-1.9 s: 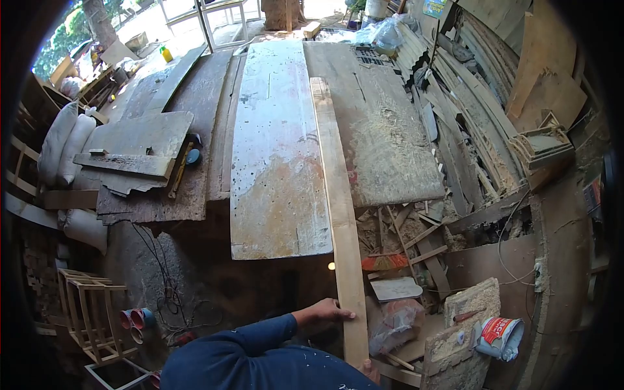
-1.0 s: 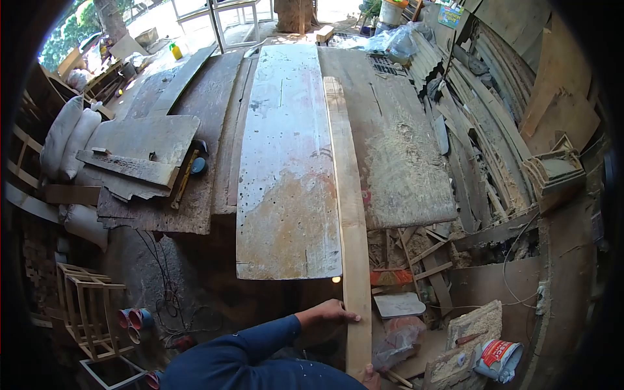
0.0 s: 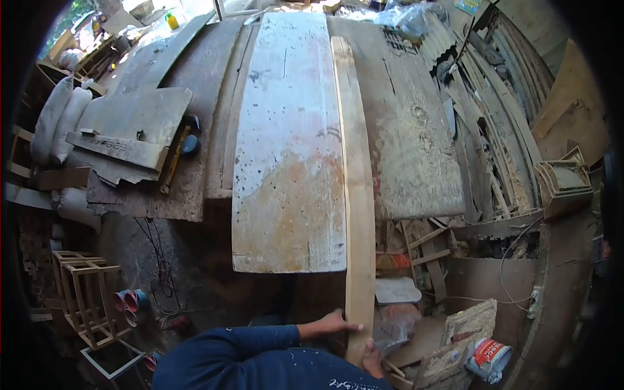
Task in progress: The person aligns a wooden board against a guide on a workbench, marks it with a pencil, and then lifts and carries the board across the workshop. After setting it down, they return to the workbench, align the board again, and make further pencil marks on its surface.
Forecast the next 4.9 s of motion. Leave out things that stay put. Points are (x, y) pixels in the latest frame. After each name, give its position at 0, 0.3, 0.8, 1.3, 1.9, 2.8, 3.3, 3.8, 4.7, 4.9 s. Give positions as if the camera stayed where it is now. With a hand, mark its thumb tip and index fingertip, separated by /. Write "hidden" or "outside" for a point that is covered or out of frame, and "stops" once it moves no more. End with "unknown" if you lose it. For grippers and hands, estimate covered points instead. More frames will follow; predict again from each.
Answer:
long pale wooden board: (360, 193) (359, 190) (359, 178) (358, 164) (358, 151) (356, 134) (355, 134) (356, 144) (360, 200) (362, 206)
left hand: (362, 328)/(353, 318) (360, 336)/(356, 326) (360, 324)/(357, 315) (360, 309)/(356, 303) (361, 291)/(354, 287) (361, 304)/(360, 298) (363, 290)/(356, 288) (363, 309)/(347, 312) (361, 296)/(343, 305) (359, 305)/(343, 309)
right hand: (368, 343)/(366, 348) (371, 335)/(364, 342) (373, 322)/(366, 335) (375, 308)/(365, 320) (372, 290)/(369, 304) (375, 255)/(367, 276) (375, 242)/(368, 265) (375, 232)/(372, 252) (374, 359)/(370, 355) (372, 365)/(367, 361)

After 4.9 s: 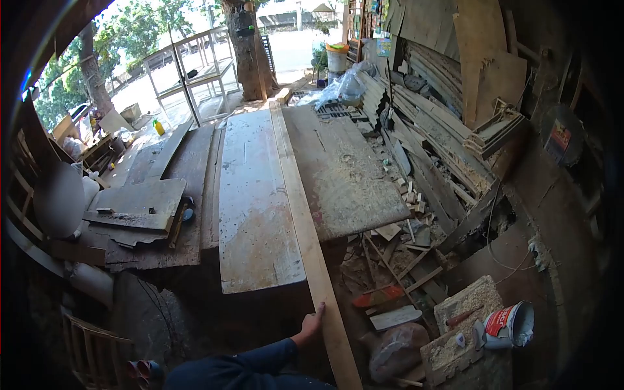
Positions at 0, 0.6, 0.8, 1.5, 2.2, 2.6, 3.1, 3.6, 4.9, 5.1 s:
long pale wooden board: (305, 229) (304, 227) (303, 224) (300, 213) (298, 210) (298, 205) (301, 207) (297, 197) (292, 177) (291, 175)
left hand: (324, 304)/(321, 321) (333, 316)/(330, 329) (331, 311)/(329, 324) (324, 289)/(321, 304) (276, 212)/(271, 207) stops
right hand: (364, 369)/(363, 370) (356, 380)/(357, 380) (356, 380)/(357, 380) (350, 370)/(352, 368) (346, 358)/(347, 354) (345, 337)/(346, 350) (341, 317)/(341, 334) (336, 301)/(336, 317) (327, 265)/(326, 284) (325, 260)/(325, 281)

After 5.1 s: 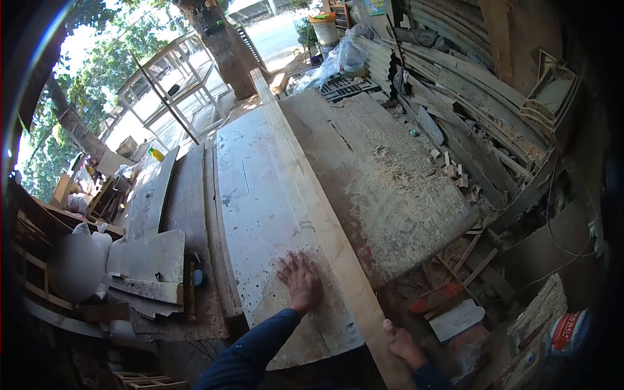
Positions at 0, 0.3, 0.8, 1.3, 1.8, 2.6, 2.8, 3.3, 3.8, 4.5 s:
long pale wooden board: (315, 203) (314, 199) (309, 197) (347, 265) (349, 298) (332, 264) (332, 262) (324, 249) (315, 241) (299, 213)
right hand: (387, 322)/(388, 336) (384, 314)/(384, 330) (377, 302)/(380, 316) (420, 379)/(414, 374) outside outside outside outside/(409, 389) outside/(402, 376) (407, 373)/(393, 357)

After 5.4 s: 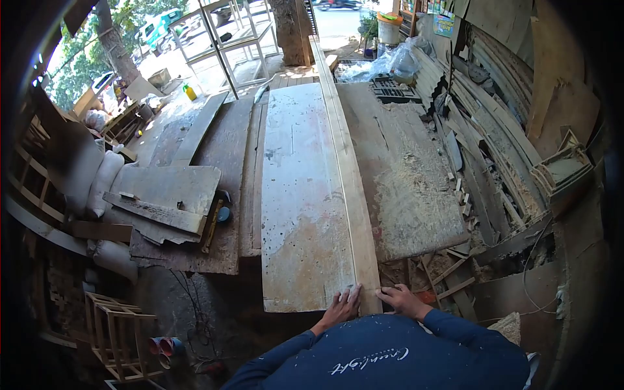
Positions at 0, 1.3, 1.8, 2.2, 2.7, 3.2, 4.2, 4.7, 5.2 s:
long pale wooden board: (344, 151) (352, 185) (352, 178) (352, 175) (344, 172) (345, 170) stops
left hand: (355, 305)/(355, 291) (341, 293)/(342, 264) (359, 299)/(360, 271) (358, 291)/(350, 275) (356, 285)/(352, 283) (355, 281)/(353, 270) (350, 269)/(350, 265) stops
right hand: (386, 314)/(378, 293) (383, 291)/(377, 278) (386, 289)/(379, 278) (385, 285)/(378, 270) (384, 278)/(375, 263) (384, 275)/(374, 259) (383, 266)/(373, 252) stops

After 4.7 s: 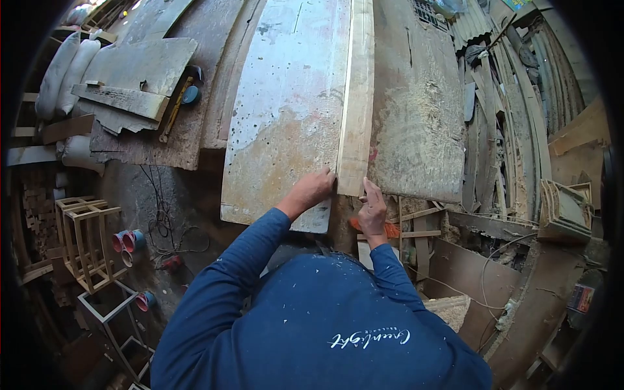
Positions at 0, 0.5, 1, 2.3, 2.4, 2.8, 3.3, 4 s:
long pale wooden board: (362, 66) (360, 65) (360, 63) outside outside outside (443, 40) (483, 172)
left hand: (331, 186)/(329, 183) (328, 186)/(328, 181) (328, 189)/(330, 184) (356, 161)/(376, 171) (351, 157)/(373, 172) (350, 132)/(374, 148) (393, 214)/(392, 206) (449, 301)/(446, 280)
right hand: (371, 200)/(365, 178) (370, 198)/(366, 176) (362, 193)/(368, 174) (419, 150)/(390, 142) (415, 148)/(385, 141) (418, 142)/(384, 125) (465, 182)/(443, 166) (456, 295)/(445, 281)

